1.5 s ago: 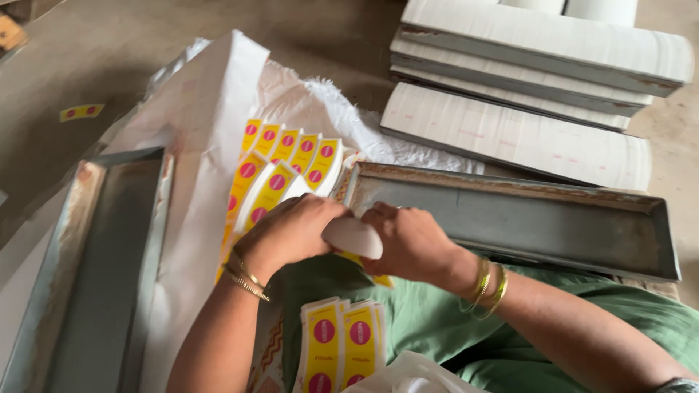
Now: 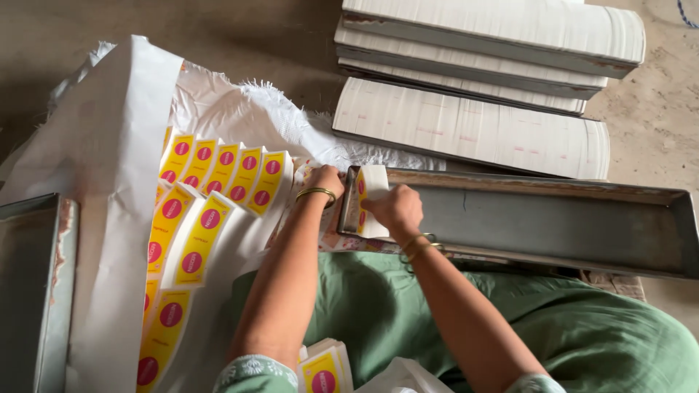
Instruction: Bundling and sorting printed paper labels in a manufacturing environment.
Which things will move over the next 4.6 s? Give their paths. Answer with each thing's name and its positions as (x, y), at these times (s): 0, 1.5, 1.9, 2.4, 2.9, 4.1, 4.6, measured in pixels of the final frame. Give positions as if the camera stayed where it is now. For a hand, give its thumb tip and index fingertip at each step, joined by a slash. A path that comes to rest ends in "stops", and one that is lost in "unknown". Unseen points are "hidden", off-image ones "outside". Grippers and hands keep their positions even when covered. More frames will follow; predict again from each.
stack of yellow and pink printed labels: (371, 201) (321, 249) stops
double stack of yellow and pink printed labels: (324, 371) outside (263, 339) (289, 332) (301, 334) (314, 348) (322, 352)
long rusty metal tray: (519, 221) (499, 270) stops
left hand: (339, 187)/(339, 179) outside outside (235, 381)/(248, 364) outside outside/(264, 369) (281, 392)/(274, 375)
right hand: (360, 206)/(385, 205) outside/(306, 386) outside/(262, 374) (274, 371)/(273, 352) outside/(288, 356) (317, 358)/(315, 338) (338, 344)/(319, 341)

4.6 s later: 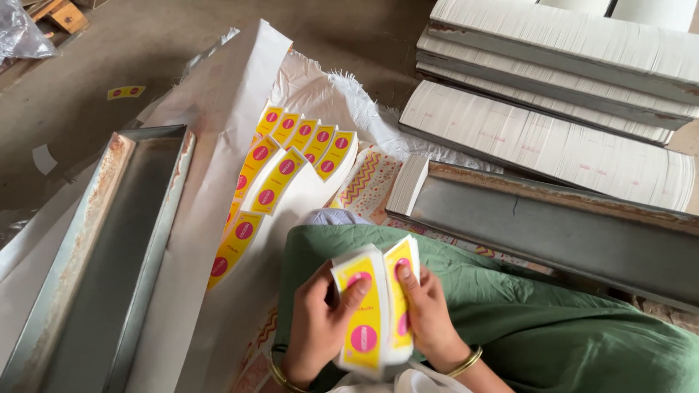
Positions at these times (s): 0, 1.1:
double stack of yellow and pink printed labels: (376, 303) (348, 261)
left hand: (362, 279)/(355, 272) (316, 274)/(295, 234)
right hand: (404, 267)/(387, 268) (354, 287)/(354, 236)

